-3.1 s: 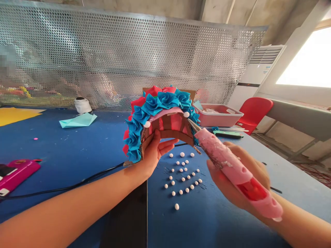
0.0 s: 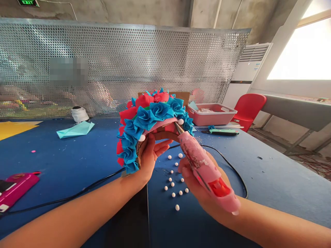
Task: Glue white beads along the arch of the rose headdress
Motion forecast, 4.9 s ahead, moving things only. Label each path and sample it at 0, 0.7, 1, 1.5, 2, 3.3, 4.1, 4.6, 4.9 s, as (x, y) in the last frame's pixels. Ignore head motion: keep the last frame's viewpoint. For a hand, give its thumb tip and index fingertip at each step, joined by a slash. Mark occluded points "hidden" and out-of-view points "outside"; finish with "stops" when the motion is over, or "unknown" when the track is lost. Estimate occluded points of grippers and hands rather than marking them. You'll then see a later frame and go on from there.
blue and red rose headdress: (155, 121) (154, 120) (154, 120) (155, 121) (155, 121) (147, 120) (150, 121) stops
pink hot glue gun: (205, 167) (209, 167) (209, 166) (209, 166) (205, 166) (234, 151) stops
white bead: (185, 162) (185, 162) (185, 162) (185, 162) (185, 162) (185, 162) (192, 162) (188, 118) (184, 131)
left hand: (154, 134)/(155, 129) (154, 132)/(156, 128) (153, 132)/(157, 129) (154, 132)/(156, 128) (154, 132)/(156, 128) (146, 131)/(146, 125) (149, 131)/(148, 126) (149, 132)/(149, 127) (150, 132)/(152, 128)
right hand: (183, 166)/(189, 165) (184, 165)/(187, 162) (184, 165)/(186, 162) (184, 166)/(192, 170) (182, 167)/(186, 168) (190, 159)/(188, 163) (197, 162)/(191, 164) (190, 124)/(181, 123) (186, 135)/(182, 134)

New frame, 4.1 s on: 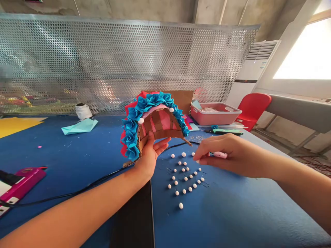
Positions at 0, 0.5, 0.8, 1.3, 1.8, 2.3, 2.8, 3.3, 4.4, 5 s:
blue and red rose headdress: (154, 119) (153, 119) (153, 120) (164, 123) (161, 124) (161, 125) (158, 121) (148, 120) (156, 120) (157, 121)
white bead: (198, 161) (197, 117) (191, 130) (191, 119) (168, 121) (166, 123) (154, 117) (138, 114) (147, 117) (150, 119)
white bead: (185, 163) (185, 163) (185, 163) (185, 163) (185, 163) (185, 163) (185, 163) (185, 163) (187, 144) (176, 111)
left hand: (153, 129)/(152, 124) (153, 130)/(153, 125) (154, 130)/(156, 126) (164, 131)/(163, 128) (166, 133)/(167, 132) (165, 133)/(166, 130) (158, 132)/(159, 128) (151, 131)/(151, 126) (155, 130)/(158, 127) (158, 131)/(160, 127)
right hand: (202, 161)/(196, 162) (198, 123)/(189, 122) (192, 134)/(188, 132) (191, 122)/(186, 123) (176, 120)/(168, 124) (172, 124)/(166, 125) (197, 123)/(192, 120) (190, 158)/(187, 160) (190, 146)/(183, 145) (184, 112)/(176, 114)

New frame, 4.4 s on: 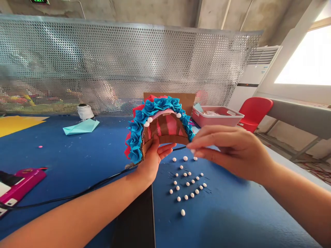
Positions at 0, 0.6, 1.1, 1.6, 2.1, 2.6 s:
white bead: (193, 151) (182, 116) stops
right hand: (196, 152)/(188, 151) (190, 117)/(182, 118) (188, 117)/(184, 115) (190, 118)/(183, 123) (190, 119)/(186, 123) (189, 120)/(187, 122)

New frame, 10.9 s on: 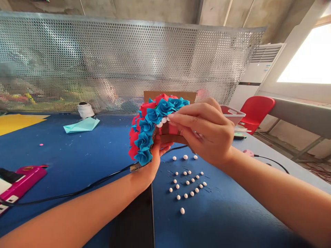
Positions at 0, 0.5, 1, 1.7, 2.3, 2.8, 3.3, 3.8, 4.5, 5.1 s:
blue and red rose headdress: (160, 123) hidden hidden (154, 119) stops
white bead: (164, 120) hidden hidden (149, 114) stops
white bead: (169, 118) (169, 118) (160, 114) (153, 111) stops
right hand: (178, 120)/(170, 123) (177, 122)/(170, 126) (183, 119)/(178, 122) (190, 168)/(188, 170) (189, 165)/(189, 166) (190, 168)/(188, 170) (190, 181)/(190, 182) (194, 200)/(193, 199) (194, 168)/(190, 169) (193, 163)/(193, 165)

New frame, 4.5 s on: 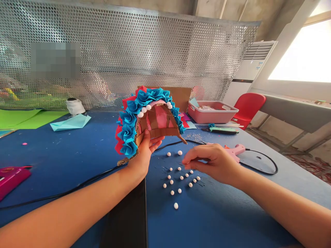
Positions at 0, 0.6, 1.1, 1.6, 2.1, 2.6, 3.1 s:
white bead: hidden hidden hidden hidden (190, 152) (189, 153) (193, 145)
right hand: (187, 163)/(184, 165) (186, 159)/(187, 161) (188, 156)/(185, 158) (189, 156)/(182, 156) (189, 153)/(186, 154) (189, 151)/(189, 155) (194, 148)/(187, 146)

